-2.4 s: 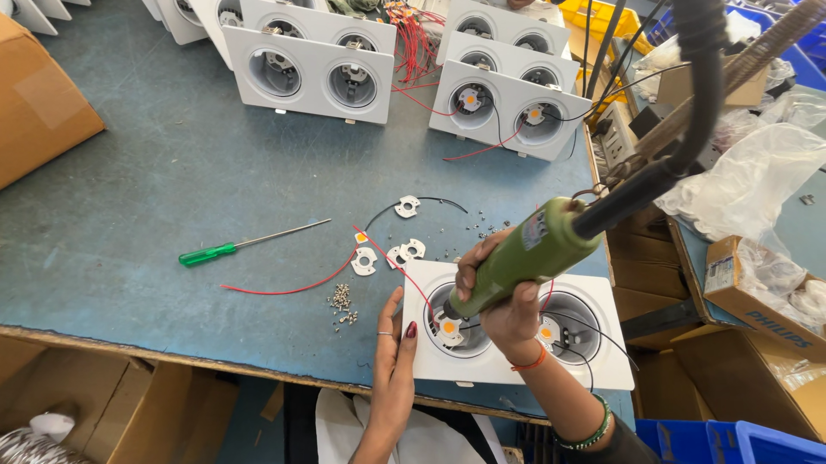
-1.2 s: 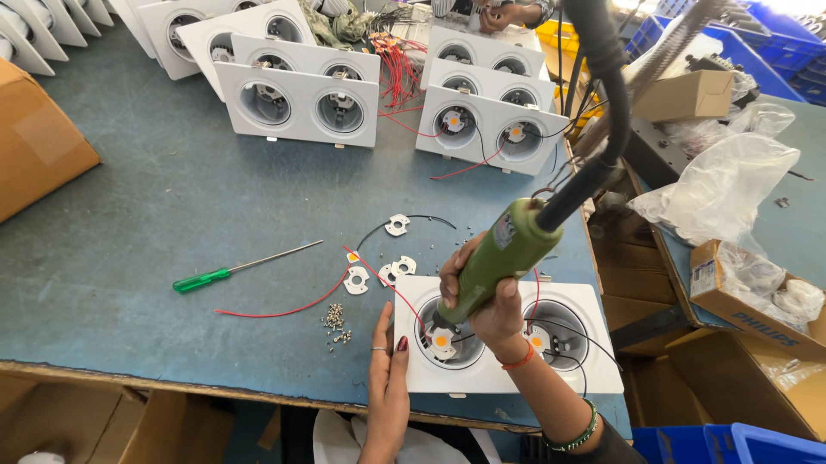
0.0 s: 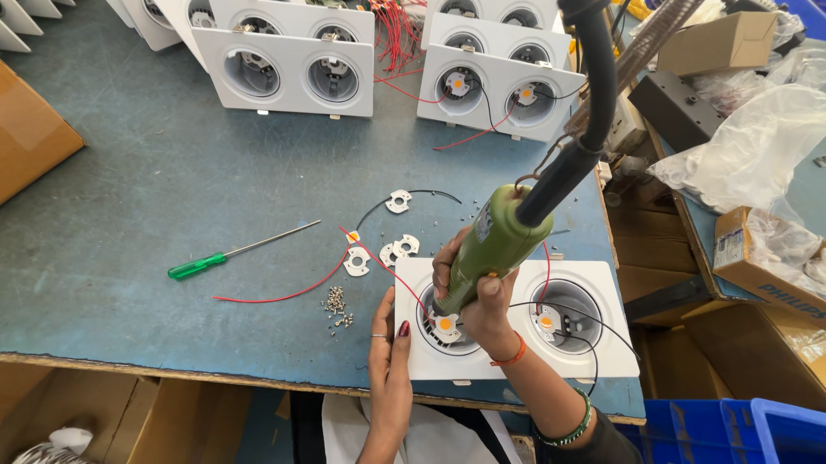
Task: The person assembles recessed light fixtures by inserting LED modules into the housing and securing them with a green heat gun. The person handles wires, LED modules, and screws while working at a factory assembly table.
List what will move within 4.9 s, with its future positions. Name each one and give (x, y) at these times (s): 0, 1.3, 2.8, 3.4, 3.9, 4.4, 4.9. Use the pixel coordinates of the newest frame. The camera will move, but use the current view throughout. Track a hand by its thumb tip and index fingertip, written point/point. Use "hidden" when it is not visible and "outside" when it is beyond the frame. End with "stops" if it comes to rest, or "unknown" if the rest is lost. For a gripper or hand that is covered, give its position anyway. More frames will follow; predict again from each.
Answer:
right hand: (489, 283)/(458, 247) (508, 278)/(466, 244) (504, 284)/(465, 247) (484, 284)/(452, 252) (488, 277)/(455, 249) (496, 276)/(461, 246) (488, 276)/(455, 248)

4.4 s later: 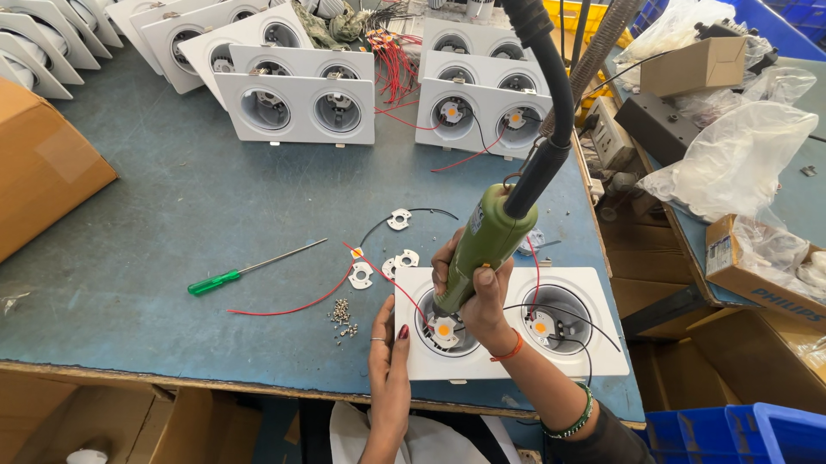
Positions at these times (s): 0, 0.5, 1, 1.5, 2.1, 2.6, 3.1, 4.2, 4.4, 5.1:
green corded electric screwdriver: (485, 246) (479, 250) (488, 245) (475, 256) (490, 247) (576, 155) (623, 195) stops
white twin recessed light fixture with wired LEDs: (507, 324) (507, 322) (507, 323) (506, 322) (507, 322) (506, 323) (504, 324) (502, 324) (505, 325) (502, 342)
left hand: (404, 333)/(393, 298) (405, 334)/(393, 298) (405, 333)/(393, 298) (403, 334)/(392, 298) (404, 333)/(392, 297) (405, 331)/(395, 297) (405, 332)/(394, 296) (405, 333)/(394, 300) (406, 336)/(396, 302) (378, 362)/(404, 340)
right hand: (484, 272)/(454, 248) (477, 273)/(448, 252) (485, 273)/(455, 248) (476, 286)/(448, 257) (492, 277)/(460, 248) (547, 207)/(590, 169) (447, 321)/(440, 317) (447, 324)/(446, 320) (446, 302)/(439, 291) (504, 312)/(519, 297)

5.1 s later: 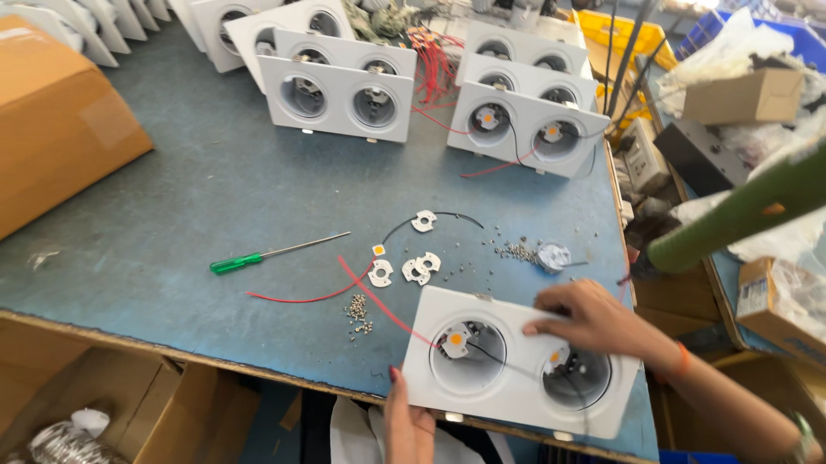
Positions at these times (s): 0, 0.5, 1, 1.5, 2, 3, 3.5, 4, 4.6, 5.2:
green corded electric screwdriver: (749, 214) (749, 214) (749, 214) (749, 214) (749, 214) (749, 214) (695, 211) (535, 279) (508, 281) (499, 284)
white twin recessed light fixture with wired LEDs: (521, 362) (490, 290) (488, 277) (480, 282) (501, 363) (505, 370) (506, 363) (513, 355) stops
left hand: (393, 366)/(420, 347) (349, 245)/(381, 217) (314, 260)/(373, 228) (294, 241)/(355, 211) (368, 329)/(382, 292) (418, 352)/(405, 313) (423, 347)/(399, 302) (430, 344)/(411, 301) stops
right hand: (527, 332)/(543, 320) (499, 302)/(513, 298) (523, 265)/(542, 243) (496, 326)/(506, 311) (511, 322)/(524, 306) (483, 310)/(480, 295) (602, 259)/(647, 205) (464, 287)/(486, 276) (443, 288)/(464, 281) (438, 292)/(459, 284)

